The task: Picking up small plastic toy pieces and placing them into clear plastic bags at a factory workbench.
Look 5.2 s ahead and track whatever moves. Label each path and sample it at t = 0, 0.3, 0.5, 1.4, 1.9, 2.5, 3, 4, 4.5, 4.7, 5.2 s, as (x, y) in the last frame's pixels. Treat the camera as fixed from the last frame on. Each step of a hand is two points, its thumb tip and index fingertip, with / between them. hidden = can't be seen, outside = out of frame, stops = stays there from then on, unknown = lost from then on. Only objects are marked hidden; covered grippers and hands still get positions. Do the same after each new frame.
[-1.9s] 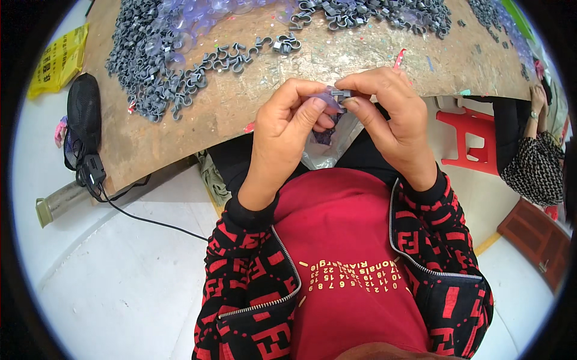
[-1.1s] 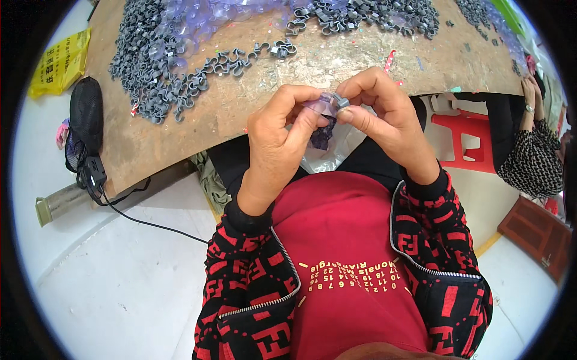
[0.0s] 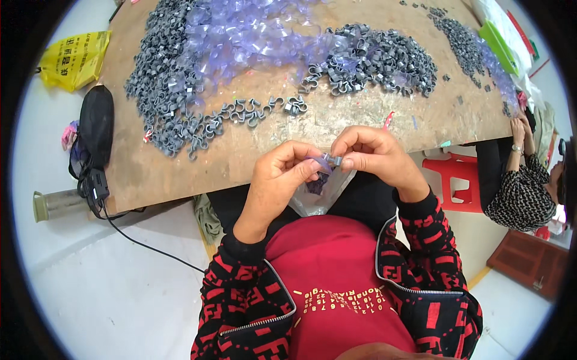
translucent purple suction cup: (322, 164) (314, 149) (315, 151) (321, 187) (310, 196) (315, 172) (311, 141) (317, 139) (317, 136) (317, 131) (313, 131)
gray plastic clip: (335, 161) (328, 146) (327, 149) (333, 183) (322, 192) (325, 172) (323, 138) hidden hidden hidden (325, 131)
left hand: (316, 162)/(318, 154) (309, 152)/(313, 144) (310, 153)/(313, 147) (317, 187)/(321, 186) (310, 193)/(315, 191) (309, 179)/(313, 169) (314, 149)/(317, 131) (317, 142)/(312, 135) (315, 141)/(316, 133) (319, 134)/(316, 126) (317, 139)/(316, 123)
right hand: (344, 161)/(337, 154) (335, 147)/(325, 142) (334, 149)/(326, 145) (340, 193)/(342, 183) (339, 200)/(338, 190) (336, 179)/(337, 171) (326, 142)/(327, 132) (328, 137)/(330, 131) (327, 137)/(329, 129) stops

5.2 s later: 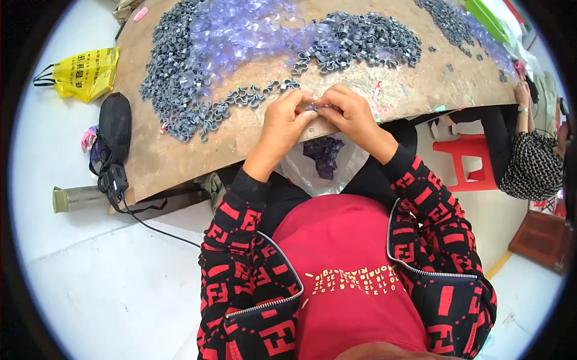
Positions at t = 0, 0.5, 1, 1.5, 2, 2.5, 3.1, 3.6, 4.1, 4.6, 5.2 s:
translucent purple suction cup: (309, 107) (313, 110) (314, 111) (342, 133) (330, 133) (322, 131) (324, 140) (323, 135) (320, 135) (311, 123) (314, 126)
gray plastic clip: (320, 106) (323, 107) (326, 108) (349, 127) (339, 125) (334, 125) (338, 129) (331, 125) (327, 127) (326, 119) (326, 127)
left hand: (314, 114)/(311, 100) (316, 116)/(312, 107) (314, 120)/(309, 108) (335, 139)/(333, 118) (330, 131)/(326, 121) (317, 125)/(320, 124) (321, 138)/(324, 135) (318, 133)/(315, 132) (312, 139)/(312, 128) (317, 134)/(308, 114) (316, 136)/(316, 129)
right hand: (321, 111)/(321, 103) (324, 110)/(325, 105) (332, 111)/(329, 105) (352, 117)/(345, 120) (346, 110)/(336, 114) (336, 121)/(337, 128) (336, 131)/(339, 128) (331, 130)/(333, 132) (326, 125)/(330, 134) (326, 122)/(329, 119) (335, 128)/(334, 117)

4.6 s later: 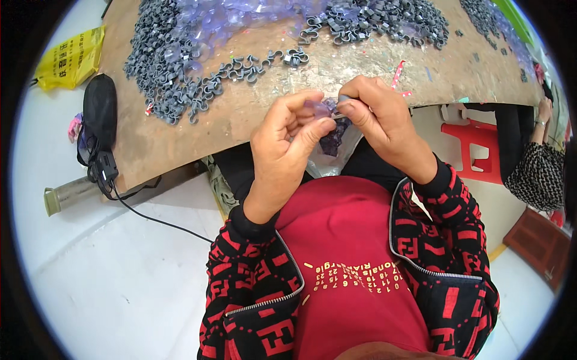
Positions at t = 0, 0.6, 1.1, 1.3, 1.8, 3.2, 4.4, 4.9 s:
translucent purple suction cup: (321, 108) (324, 112) (331, 115) (316, 104) (321, 113) (324, 113) (328, 108) (320, 110)
gray plastic clip: (341, 104) (339, 114) (345, 113) (337, 107) (338, 118) (340, 119) (340, 107) (334, 119)
left hand: (329, 123)/(318, 96) (327, 124)/(326, 114) (332, 125)/(333, 113) (315, 111)/(318, 101) (307, 101)/(318, 104) (316, 111)/(323, 106) (323, 115)/(316, 88) (329, 122)/(320, 90)
right hand: (341, 109)/(344, 104) (349, 115)/(350, 103) (348, 114)/(348, 111) (347, 110)/(350, 106) (347, 108)/(350, 126) (345, 110)/(354, 117) (349, 105)/(353, 112) (344, 115)/(349, 117)

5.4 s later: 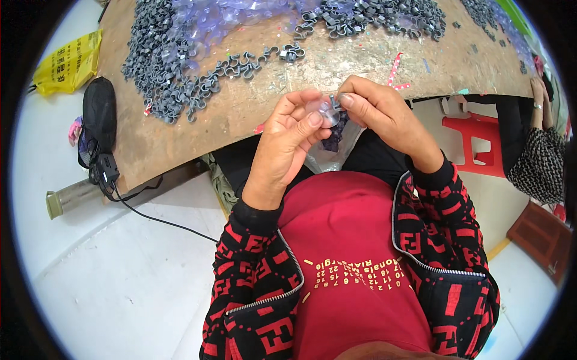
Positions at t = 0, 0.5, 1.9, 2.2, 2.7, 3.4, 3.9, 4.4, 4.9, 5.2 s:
translucent purple suction cup: (324, 110) (319, 109) (331, 113) (328, 107) (321, 92) (320, 98) (324, 105) stops
gray plastic clip: (336, 103) (333, 114) (340, 111) (342, 103) (338, 91) (334, 98) (336, 101) stops
left hand: (315, 114)/(315, 93) (316, 113)/(312, 101) (323, 122)/(328, 109) (325, 118)/(332, 103) (323, 103)/(318, 79) (320, 105)/(323, 93) (318, 99)/(322, 88) (317, 108)/(321, 96) (321, 113)/(324, 101) (321, 115)/(323, 103)
right hand: (345, 98)/(348, 109) (345, 111)/(352, 113) (346, 114)/(345, 103) (345, 114)/(344, 102) (340, 99)/(340, 88) (338, 106)/(338, 104) (340, 96)/(336, 109) (339, 101)/(338, 103) (338, 105)/(339, 101) (339, 103)/(335, 107)

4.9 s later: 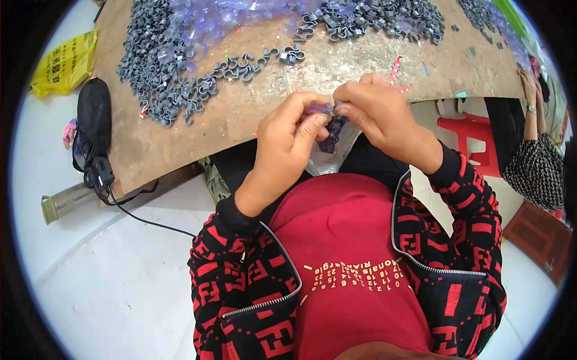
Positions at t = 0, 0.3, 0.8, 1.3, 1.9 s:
translucent purple suction cup: (320, 110) (321, 111) (320, 104) (312, 96) (316, 97)
gray plastic clip: (337, 107) (337, 107) (334, 99) (321, 96) (325, 98)
left hand: (322, 117)/(325, 105) (322, 119)/(324, 107) (318, 110)/(322, 92) (302, 105)/(301, 97) (312, 106)/(308, 106)
right hand: (340, 110)/(340, 105) (340, 107)/(336, 111) (338, 97)/(333, 108) (327, 100)/(322, 90) (333, 105)/(325, 88)

